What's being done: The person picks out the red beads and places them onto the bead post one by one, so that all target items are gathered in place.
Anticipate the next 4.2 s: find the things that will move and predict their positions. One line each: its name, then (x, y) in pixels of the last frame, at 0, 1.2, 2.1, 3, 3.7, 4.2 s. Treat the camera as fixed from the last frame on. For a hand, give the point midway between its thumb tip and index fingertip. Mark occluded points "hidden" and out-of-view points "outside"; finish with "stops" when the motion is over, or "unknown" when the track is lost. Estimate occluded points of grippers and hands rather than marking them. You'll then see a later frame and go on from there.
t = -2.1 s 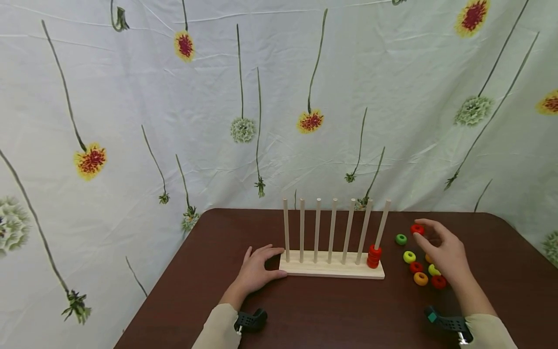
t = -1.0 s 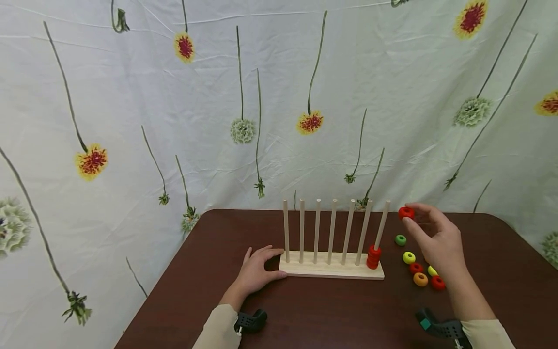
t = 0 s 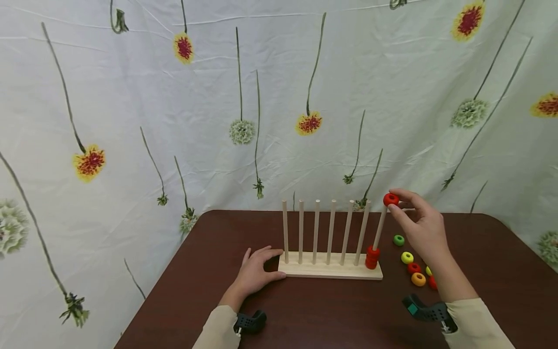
red bead: (391, 200) (383, 221) (377, 242) stops
right hand: (377, 198) (370, 219) (364, 240) (363, 245) (370, 244) (383, 243)

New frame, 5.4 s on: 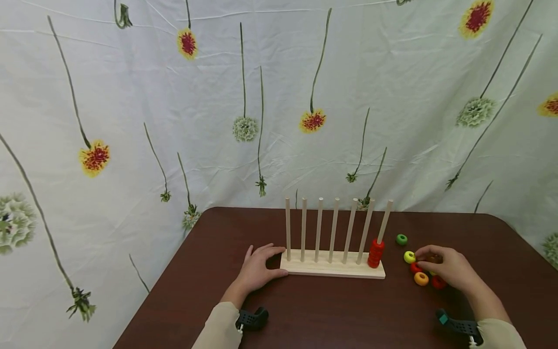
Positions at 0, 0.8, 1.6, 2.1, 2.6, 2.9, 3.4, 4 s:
red bead: (417, 268) (418, 267) (416, 265) (414, 258) (409, 249) (408, 244) (407, 236) (403, 232)
right hand: (403, 260) (405, 266) (402, 263) (399, 258) (394, 250) (393, 242) (391, 233) (387, 229)

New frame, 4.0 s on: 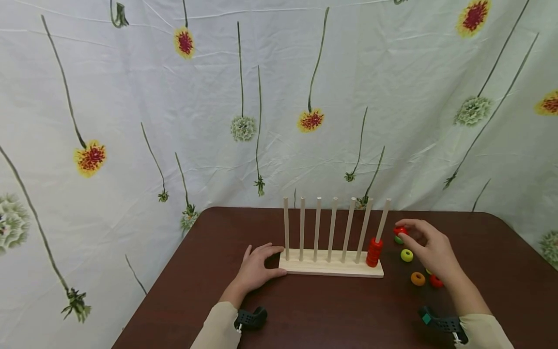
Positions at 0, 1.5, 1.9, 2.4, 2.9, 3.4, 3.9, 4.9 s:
red bead: (401, 231) (400, 203) (394, 198) (390, 197) (386, 207) (383, 221) (380, 230) (378, 237)
right hand: (386, 229) (388, 203) (382, 197) (379, 196) (375, 206) (372, 219) (369, 228) (366, 236)

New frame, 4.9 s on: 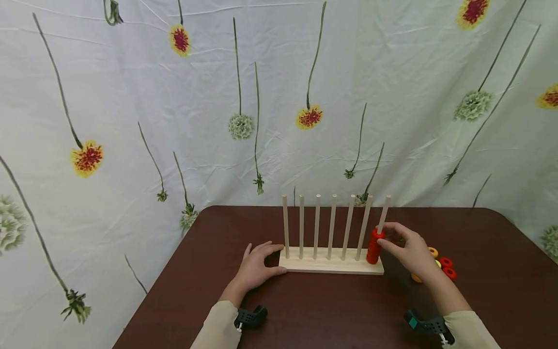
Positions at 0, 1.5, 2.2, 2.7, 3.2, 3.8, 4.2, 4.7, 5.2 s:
red bead: (446, 263) (446, 263) (446, 263) (446, 263) (446, 263) (440, 260) (439, 259) (435, 248) (420, 231)
right hand: (366, 233) (399, 237) (416, 244) (426, 252) (431, 257) (423, 256) (423, 253) (418, 244) (403, 230)

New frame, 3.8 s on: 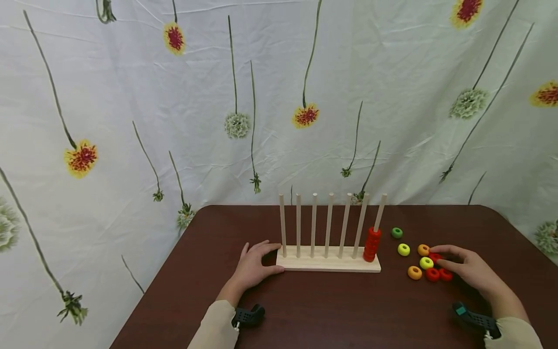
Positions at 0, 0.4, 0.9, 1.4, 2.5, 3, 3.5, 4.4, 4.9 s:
red bead: (435, 257) (435, 256) (430, 245) (416, 229) (393, 190) (385, 193) (386, 192) (382, 204) (380, 214)
right hand: (419, 253) (419, 250) (414, 241) (399, 227) (378, 189) (371, 191) (372, 190) (368, 201) (365, 214)

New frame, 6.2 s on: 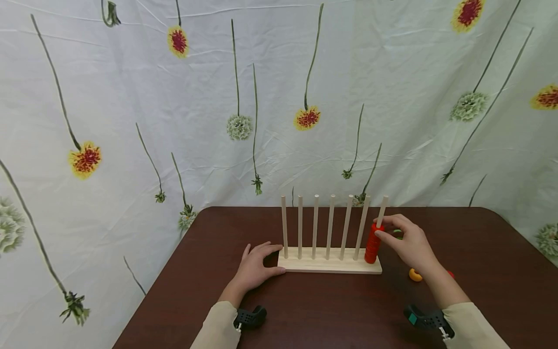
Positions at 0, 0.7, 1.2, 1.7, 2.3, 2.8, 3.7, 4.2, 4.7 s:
right hand: (364, 226) (370, 222) (391, 223) (402, 232) (412, 247) (420, 258) (423, 273) stops

